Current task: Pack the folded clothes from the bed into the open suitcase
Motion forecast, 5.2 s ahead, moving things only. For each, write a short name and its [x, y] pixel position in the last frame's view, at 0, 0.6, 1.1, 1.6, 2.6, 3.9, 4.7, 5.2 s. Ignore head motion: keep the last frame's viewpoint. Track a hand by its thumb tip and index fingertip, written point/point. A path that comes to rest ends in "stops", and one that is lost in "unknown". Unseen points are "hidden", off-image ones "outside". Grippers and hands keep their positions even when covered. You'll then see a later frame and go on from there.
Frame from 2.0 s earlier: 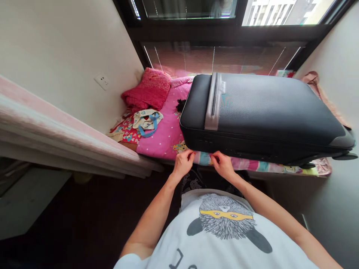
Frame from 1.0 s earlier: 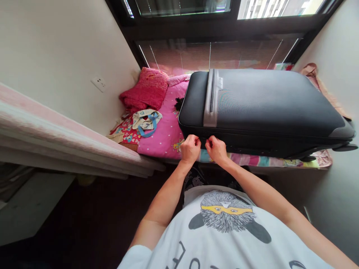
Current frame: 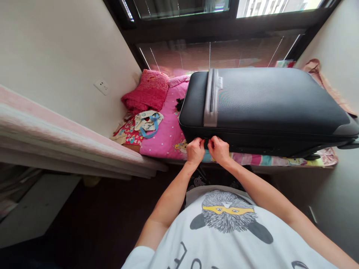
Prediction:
left hand: [202, 140]/[203, 144] [203, 141]/[202, 143] [203, 141]/[203, 142] [201, 142]/[202, 142] [196, 139]/[198, 137] [200, 147]/[201, 137] [198, 148]/[196, 136] [203, 139]/[201, 136]
right hand: [209, 140]/[209, 144] [210, 141]/[209, 143] [208, 140]/[209, 141] [213, 141]/[212, 142] [214, 146]/[212, 140] [213, 146]/[211, 138] [205, 160]/[214, 140] [210, 155]/[212, 138]

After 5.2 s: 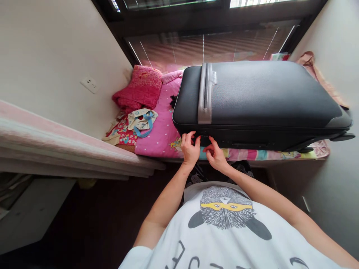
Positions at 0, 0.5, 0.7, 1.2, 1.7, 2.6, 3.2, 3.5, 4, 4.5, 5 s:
right hand: [206, 152]/[208, 135] [206, 143]/[199, 129] [210, 142]/[201, 129] [215, 142]/[207, 131] [215, 142]/[208, 131] [208, 138]/[208, 139] stops

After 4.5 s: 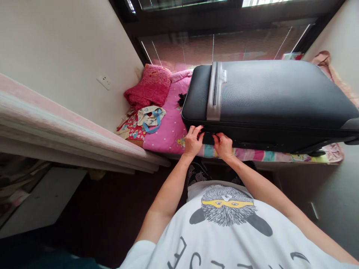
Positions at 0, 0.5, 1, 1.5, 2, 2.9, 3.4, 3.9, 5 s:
left hand: [203, 132]/[203, 128] [199, 135]/[199, 130] [203, 140]/[203, 133] [198, 140]/[197, 133] [199, 140]/[197, 133] [196, 143]/[196, 136] [202, 141]/[203, 135] [205, 128]/[203, 129] [208, 128]/[206, 131]
right hand: [214, 135]/[213, 137] [215, 136]/[214, 136] [215, 136]/[214, 137] [215, 137]/[214, 137] [215, 135]/[215, 136] [215, 136]/[215, 136] [214, 134]/[215, 135] [208, 134]/[211, 134] [243, 136]/[240, 139]

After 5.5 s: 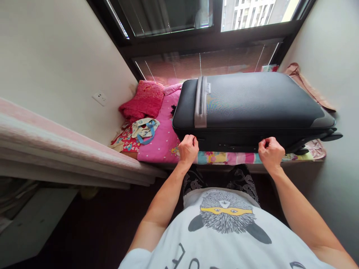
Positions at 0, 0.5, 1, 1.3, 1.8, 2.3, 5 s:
dark grey suitcase: [252, 111] [253, 111] [253, 111] [253, 111] [252, 110] [239, 112] [235, 118]
left hand: [194, 139]/[196, 141] [194, 139]/[198, 145] [197, 139]/[197, 141] [196, 141]/[197, 144] [175, 138]/[177, 142] [170, 132]/[171, 136] [184, 87]/[184, 92]
right hand: [264, 140]/[263, 143] [270, 141]/[269, 143] [270, 141]/[270, 144] [270, 140]/[270, 144] [270, 141]/[270, 143] [304, 140]/[301, 141] [281, 81]/[279, 83]

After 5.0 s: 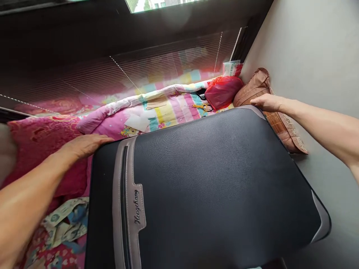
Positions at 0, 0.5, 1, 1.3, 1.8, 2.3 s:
dark grey suitcase: [205, 196] [208, 195] [211, 195] [213, 194] [218, 193] [214, 201]
right hand: [254, 107]/[251, 109] [250, 106]/[253, 106] [246, 108]/[247, 106] [246, 108]/[246, 107] [230, 105]/[228, 108] [218, 109]/[218, 109]

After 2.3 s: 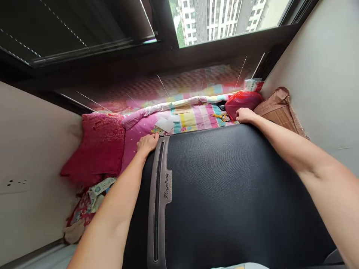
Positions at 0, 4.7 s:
dark grey suitcase: [224, 202] [211, 147]
left hand: [157, 134]/[156, 138] [193, 204]/[188, 184]
right hand: [237, 120]/[236, 119] [275, 197]/[271, 175]

